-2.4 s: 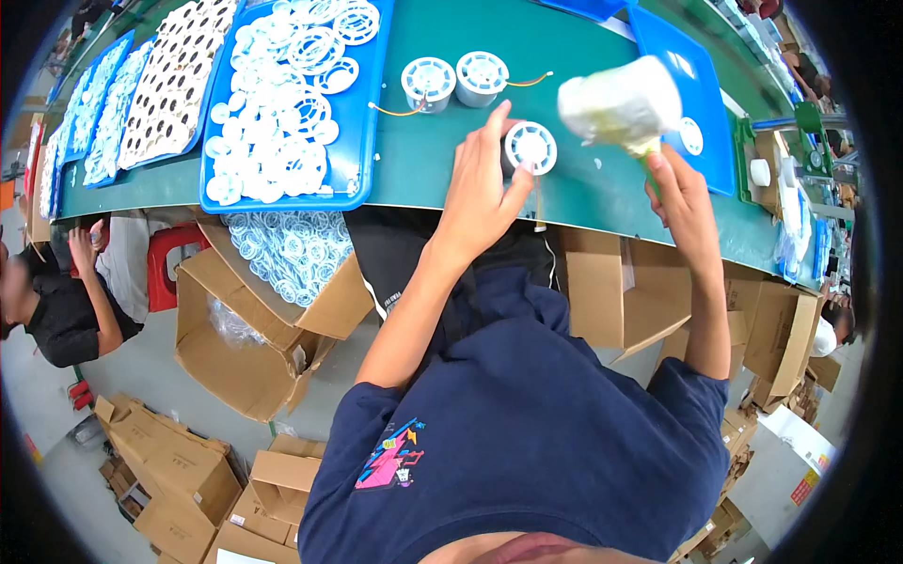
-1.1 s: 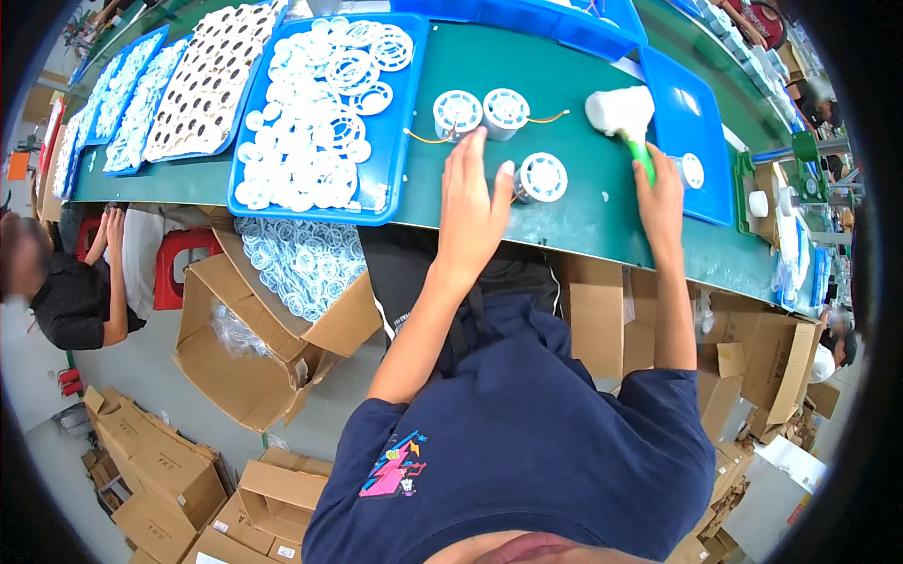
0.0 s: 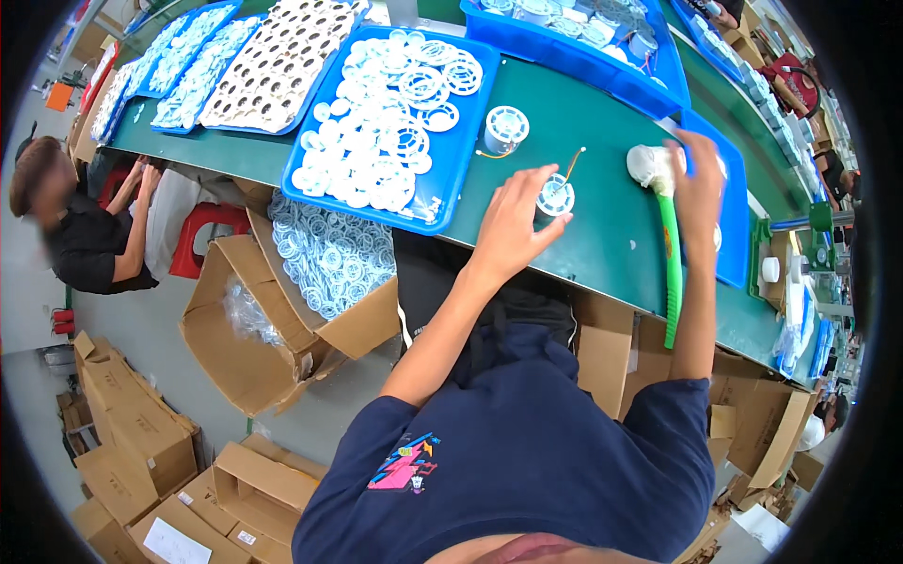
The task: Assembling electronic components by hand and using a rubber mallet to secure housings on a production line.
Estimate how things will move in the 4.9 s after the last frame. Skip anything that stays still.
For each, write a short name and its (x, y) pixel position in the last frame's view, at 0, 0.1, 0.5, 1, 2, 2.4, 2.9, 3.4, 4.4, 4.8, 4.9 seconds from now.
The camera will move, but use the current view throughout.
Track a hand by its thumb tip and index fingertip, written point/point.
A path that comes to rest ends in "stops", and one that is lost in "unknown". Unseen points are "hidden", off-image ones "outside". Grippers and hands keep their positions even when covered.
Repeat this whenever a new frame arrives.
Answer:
white cylindrical motor housing with wire: (715, 171) (709, 188) stops
white slotted plastic ring: (440, 117) (440, 117) (434, 107) (463, 83) (575, 141) (575, 141) (577, 154) (566, 162) (555, 211) stops
small white round cap: hidden hidden hidden hidden (581, 174) (558, 207) stops
left hand: (569, 222)/(548, 167) (568, 224)/(553, 173) (570, 222)/(553, 173) (573, 225)/(561, 177) (558, 234)/(552, 183) (562, 236)/(547, 182) (565, 234)/(551, 182) (551, 225)/(551, 198) (555, 241)/(544, 173) stops
right hand: (670, 147)/(676, 131) (574, 147)/(564, 125) (450, 127)/(433, 108) (464, 77)/(471, 73) (579, 190)/(587, 169) (578, 164)/(587, 139) (574, 172)/(583, 134) (568, 172)/(588, 138) (563, 240)/(573, 179) (556, 236)/(571, 182) (553, 232)/(572, 184)

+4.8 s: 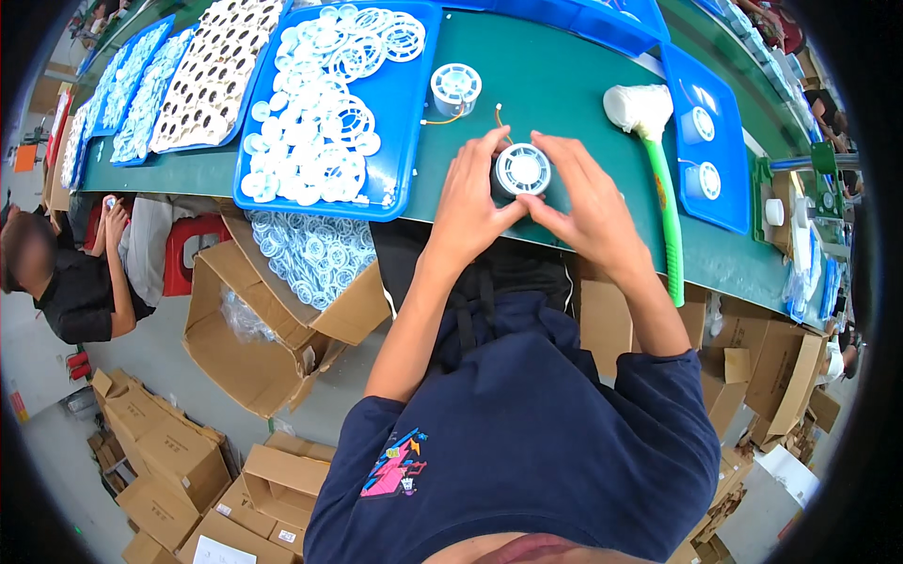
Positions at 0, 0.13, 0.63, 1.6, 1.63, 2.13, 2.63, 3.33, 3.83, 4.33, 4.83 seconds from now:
green-handled mallet with wrapped white head: (653, 144) (653, 144) (653, 144) (653, 144) (653, 144) (653, 144) (650, 143) (640, 185) (628, 189) (615, 176) (613, 155)
left hand: (530, 200)/(507, 131) (530, 200)/(506, 131) (532, 199)/(508, 133) (539, 197)/(508, 144) (539, 197)/(508, 144) (541, 198)/(512, 144) (539, 199)/(509, 148) (530, 194)/(513, 132) (529, 189)/(511, 129) (525, 188)/(497, 119) (527, 190)/(491, 114)
right hand: (529, 199)/(535, 137) (524, 195)/(537, 139) (512, 197)/(538, 151) (511, 192)/(534, 152) (512, 191)/(534, 151) (510, 192)/(535, 151) (639, 142)/(669, 121) (649, 189)/(624, 181) (626, 192)/(621, 200) (613, 180)/(609, 179) (613, 155)/(610, 156)

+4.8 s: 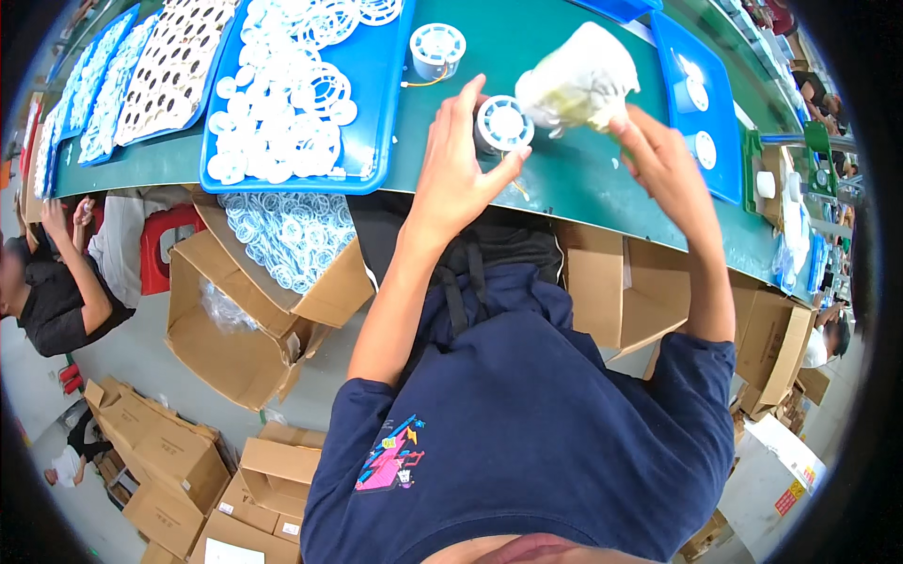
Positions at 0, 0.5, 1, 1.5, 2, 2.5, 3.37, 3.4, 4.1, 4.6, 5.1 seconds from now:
green-handled mallet with wrapped white head: (611, 120) (589, 89) (607, 85) stops
white cylindrical motor housing with wire: (502, 125) (509, 122) (527, 122) (657, 120) (690, 145) (698, 138) stops
white cylindrical motor housing with wire: (436, 51) (436, 51) (436, 51) (436, 51) (493, 32) (497, 84) (489, 105) (486, 104) (486, 96) (487, 112) (488, 107)
white slotted plastic ring: (504, 123) (511, 119) (536, 116) (661, 118) (692, 144) (704, 137) stops
small white round cap: (504, 123) (511, 119) (536, 116) hidden hidden hidden hidden hidden hidden hidden hidden
left hand: (519, 156)/(478, 76) (512, 154)/(473, 72) (489, 116)/(475, 87) (513, 94)/(465, 46) (479, 53)/(437, 20) (530, 119)/(489, 65) (530, 108)/(500, 66) (531, 107)/(500, 65) (524, 108)/(504, 78) (519, 131)/(473, 82) (505, 134)/(466, 82)
right hand: (612, 119)/(606, 122) (594, 91)/(587, 83) (576, 123)/(570, 74) (657, 122)/(671, 93) (678, 147)/(706, 126) (741, 141)/(746, 117) (609, 53)/(588, 25) (606, 50)/(583, 22) (296, 130)/(286, 122) (293, 138)/(276, 117) (507, 94)/(494, 85)

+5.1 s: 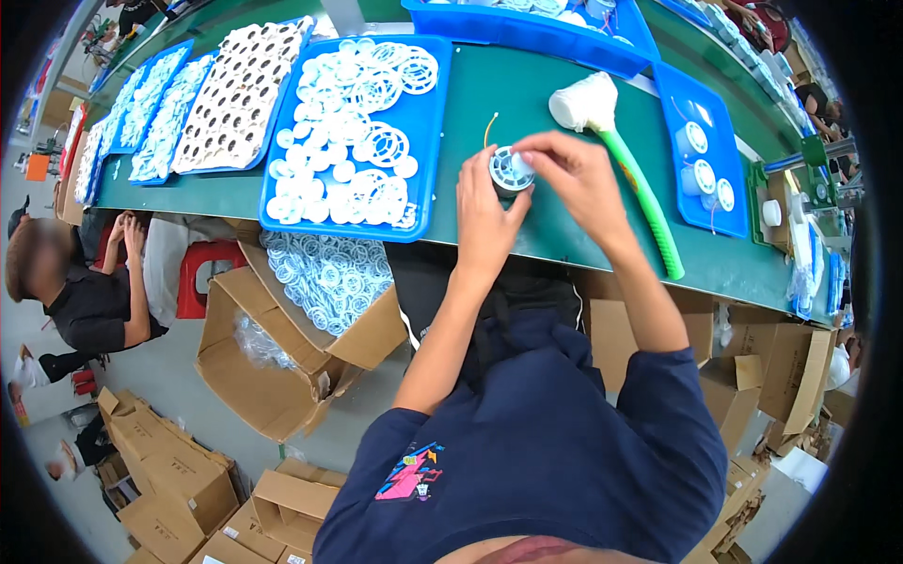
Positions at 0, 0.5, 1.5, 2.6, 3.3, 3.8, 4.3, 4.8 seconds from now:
green-handled mallet with wrapped white head: (610, 137) (610, 137) (610, 137) (610, 137) (610, 137) (610, 137) (611, 135) (608, 156)
white slotted plastic ring: hidden hidden (575, 174) (512, 167) stops
right hand: (527, 158)/(516, 150) (505, 138)/(499, 123) (567, 161)/(562, 153) (525, 197)/(512, 139) (528, 197)/(514, 145) (527, 195)/(516, 139) (605, 140)/(624, 112) (612, 161)/(600, 159)

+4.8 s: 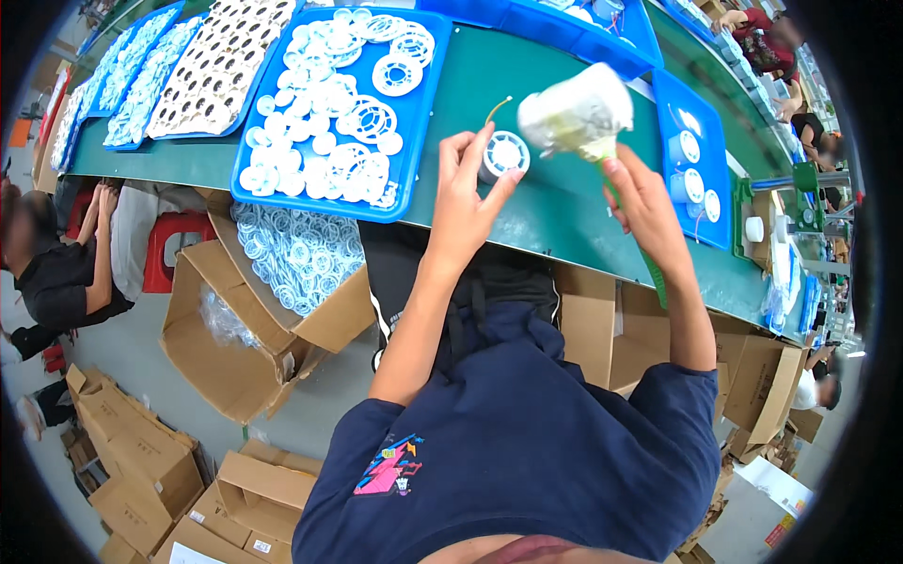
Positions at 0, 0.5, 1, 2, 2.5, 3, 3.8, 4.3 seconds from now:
green-handled mallet with wrapped white head: (602, 152) (616, 164) (622, 160) (597, 103) (587, 127) stops
white cylindrical motor housing with wire: (504, 158) (513, 159) (508, 159) (508, 160) (506, 161) (637, 180) (687, 205) (687, 205)
white slotted plastic ring: (506, 155) (514, 156) (509, 156) (510, 158) (509, 160) (644, 180) (695, 205) (695, 205)
small white round cap: (506, 155) (514, 156) (509, 156) (509, 157) (507, 160) (639, 181) hidden hidden
left hand: (517, 178)/(489, 127) (514, 176)/(501, 131) (518, 179)/(483, 120) (516, 183)/(471, 118) (480, 169)/(479, 133) (505, 185)/(505, 163) (498, 203)/(502, 185) (504, 212)/(496, 193)
right hand: (607, 158)/(593, 155) (610, 176)/(603, 167) (617, 167)/(604, 165) (593, 113)/(587, 115) (580, 144)/(590, 110) (619, 190)/(645, 158) (653, 84)/(659, 69) outside

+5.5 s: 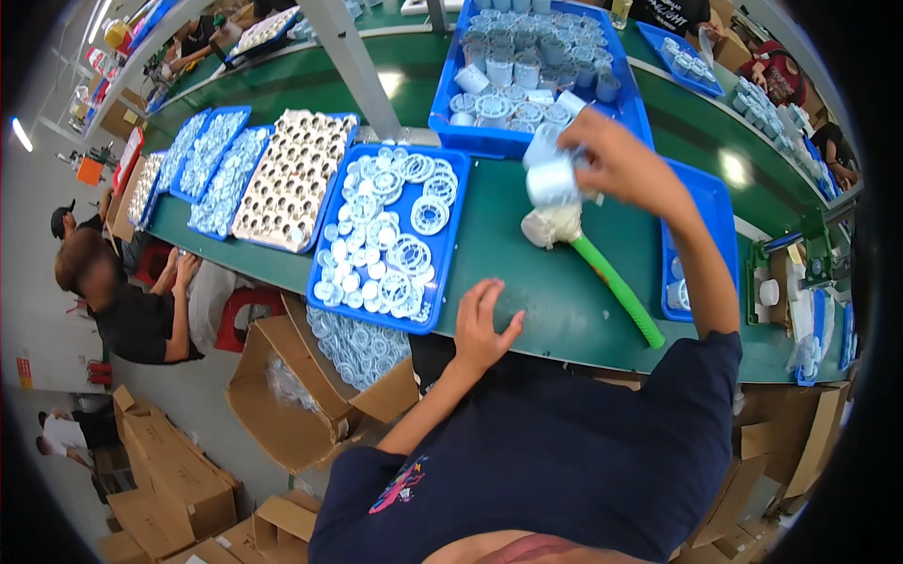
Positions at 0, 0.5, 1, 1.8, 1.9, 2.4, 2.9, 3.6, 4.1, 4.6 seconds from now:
white cylindrical motor housing with wire: (552, 182) (503, 283) (504, 282) (511, 284) (512, 285) (516, 286) (511, 291) (511, 292) (517, 301) (507, 294)
white cylindrical motor housing with wire: (543, 151) (480, 247) stops
white slotted plastic ring: hidden (410, 255) (410, 255) (410, 255) (410, 255) (410, 255) (410, 255) (410, 255) (420, 249) (561, 308)
small white round cap: hidden hidden hidden hidden hidden hidden (533, 279) (505, 293) stops
left hand: (518, 313)/(498, 281) (507, 303)/(486, 271) (513, 301)/(486, 270) (523, 299)/(493, 260) (522, 293)/(498, 260) (523, 301)/(500, 268) (519, 311)/(496, 269) (520, 311)/(500, 272) (529, 311)/(501, 274) (519, 310)/(495, 277)
right hand: (578, 173)/(563, 147) (512, 275)/(500, 256) (520, 261)/(514, 252) (474, 269)/(468, 259) (440, 245)/(431, 234) (385, 244)/(373, 234) (533, 293)/(534, 271) (507, 296)/(502, 283) (435, 262)/(429, 247) (568, 312)/(585, 287)

